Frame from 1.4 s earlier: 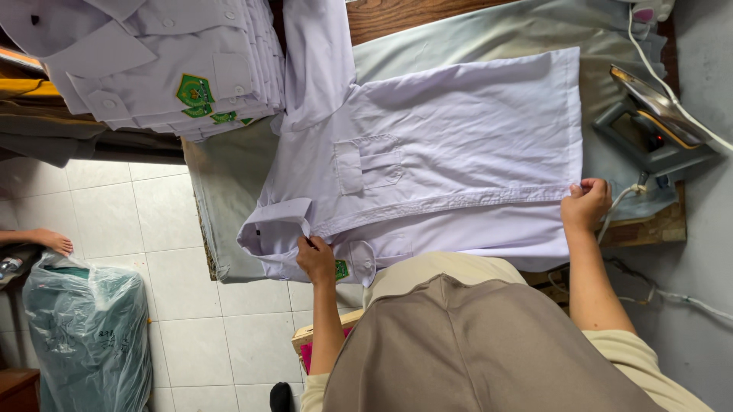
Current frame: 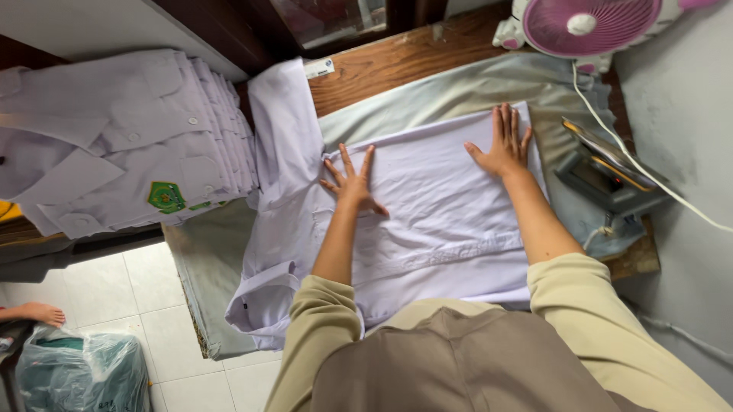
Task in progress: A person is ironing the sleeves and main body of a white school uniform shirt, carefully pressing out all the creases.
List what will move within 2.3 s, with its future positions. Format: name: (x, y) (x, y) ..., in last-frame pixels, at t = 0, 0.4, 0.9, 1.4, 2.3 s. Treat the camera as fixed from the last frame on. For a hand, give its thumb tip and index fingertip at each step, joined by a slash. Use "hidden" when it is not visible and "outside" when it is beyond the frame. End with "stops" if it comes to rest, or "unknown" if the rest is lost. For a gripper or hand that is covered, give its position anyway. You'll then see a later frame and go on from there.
dark electric clothes iron: (607, 172) (600, 167) (528, 171) (499, 137) (488, 134)
left hand: (384, 217)/(370, 148) (362, 251)/(342, 222) (364, 258)/(329, 221) (357, 266)/(307, 222) (378, 119)/(376, 122)
right hand: (472, 143)/(495, 111) (553, 183)/(578, 170) (509, 182)/(551, 181) (480, 143)/(518, 130) (471, 141)/(506, 126)

